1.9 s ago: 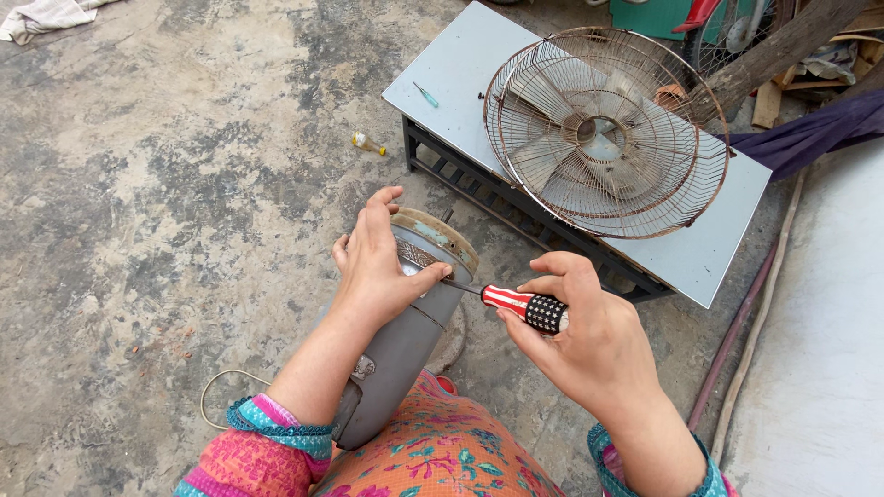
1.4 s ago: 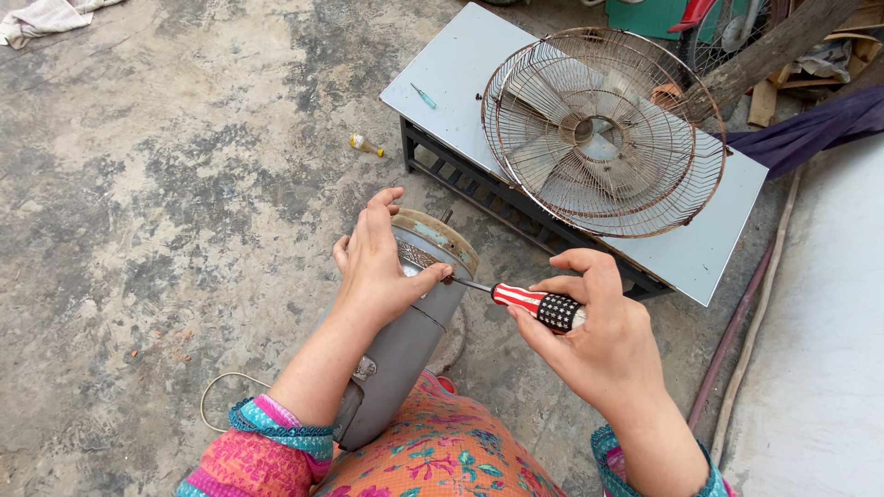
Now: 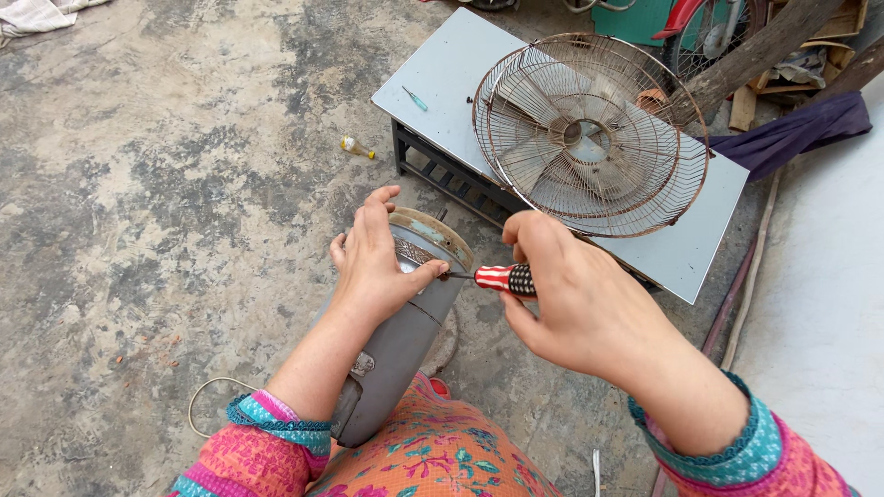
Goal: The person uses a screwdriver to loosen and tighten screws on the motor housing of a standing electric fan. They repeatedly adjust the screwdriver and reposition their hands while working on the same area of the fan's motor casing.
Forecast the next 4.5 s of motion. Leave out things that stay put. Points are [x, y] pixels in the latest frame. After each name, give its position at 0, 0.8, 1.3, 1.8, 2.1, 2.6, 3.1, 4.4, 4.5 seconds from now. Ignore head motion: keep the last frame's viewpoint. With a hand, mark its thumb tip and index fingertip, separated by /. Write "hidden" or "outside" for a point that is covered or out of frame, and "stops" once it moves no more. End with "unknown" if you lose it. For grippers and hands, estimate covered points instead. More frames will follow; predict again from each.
stars-and-stripes screwdriver: [500, 279] [495, 277] [503, 290] [535, 299] [543, 302] [551, 298] [561, 290] [358, 184] [355, 185]
left hand: [442, 270]/[393, 188] [443, 271]/[395, 190] [445, 272]/[396, 190] [446, 271]/[394, 189] [447, 271]/[392, 189] [448, 270]/[393, 190] [425, 255]/[364, 186] [339, 254]/[311, 202] [339, 253]/[310, 200]
right hand: [504, 293]/[517, 235] [493, 284]/[519, 235] [504, 312]/[515, 261] [540, 313]/[573, 265] [545, 318]/[584, 272] [552, 311]/[596, 274] [562, 302]/[621, 264] [355, 186]/[355, 107] [350, 184]/[351, 108]

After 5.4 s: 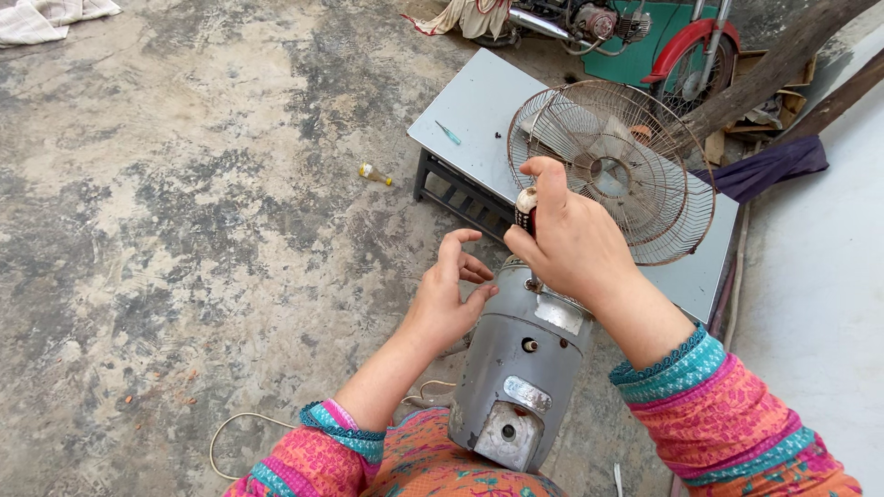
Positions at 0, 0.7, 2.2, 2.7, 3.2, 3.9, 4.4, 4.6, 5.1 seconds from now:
stars-and-stripes screwdriver: [526, 225] [525, 219] [533, 239] [536, 241] [537, 234] [592, 232] [674, 308] [618, 315] [613, 313]
gray fan motor housing: [522, 363] [521, 366] [520, 365] [522, 363] [520, 363] [523, 355] [536, 350] [539, 351] [550, 352]
left hand: [492, 290]/[476, 235] [524, 268]/[510, 219] [534, 266]/[503, 212] [534, 265]/[504, 214] [532, 263]/[505, 215] [525, 268]/[498, 219] [568, 298]/[575, 254] [570, 292]/[570, 249] [573, 289]/[573, 240]
right hand: [515, 225]/[534, 164] [515, 220]/[535, 163] [531, 242]/[526, 196] [536, 236]/[522, 191] [533, 240]/[538, 196] [604, 225]/[636, 175] [635, 295]/[675, 262] [590, 309]/[613, 276] [586, 306]/[605, 274]

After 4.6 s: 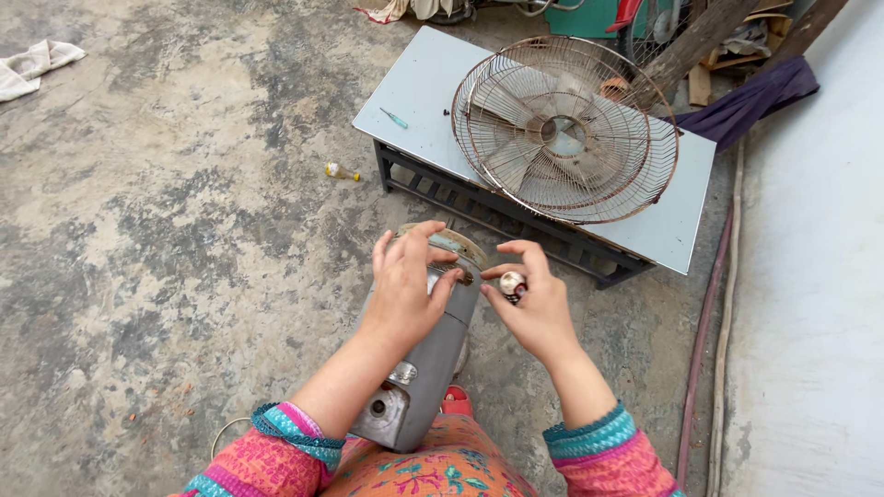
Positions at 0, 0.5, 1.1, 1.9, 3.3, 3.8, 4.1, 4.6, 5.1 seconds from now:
stars-and-stripes screwdriver: [514, 289] [510, 286] [503, 270] [504, 307] [489, 277] [497, 265] [501, 287] [502, 299] [503, 281]
right hand: [486, 286]/[504, 248] [483, 283]/[498, 247] [481, 280]/[493, 231] [476, 275]/[498, 240] [474, 276]/[484, 233] [473, 273]/[486, 226] [473, 275]/[500, 246] [471, 269]/[493, 252] [474, 277]/[491, 243]

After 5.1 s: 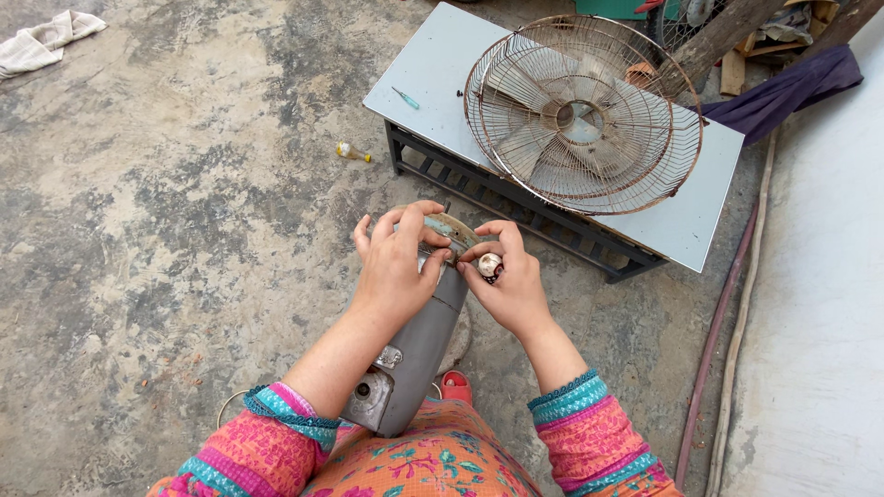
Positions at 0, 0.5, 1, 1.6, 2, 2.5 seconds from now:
stars-and-stripes screwdriver: [492, 271] [512, 289] [559, 268] [539, 281] [534, 276] [531, 272]
right hand: [463, 265]/[481, 231] [510, 249]/[515, 232] [575, 260]/[637, 231] [564, 282]/[615, 263] [555, 276]/[607, 256] [553, 269]/[601, 242]

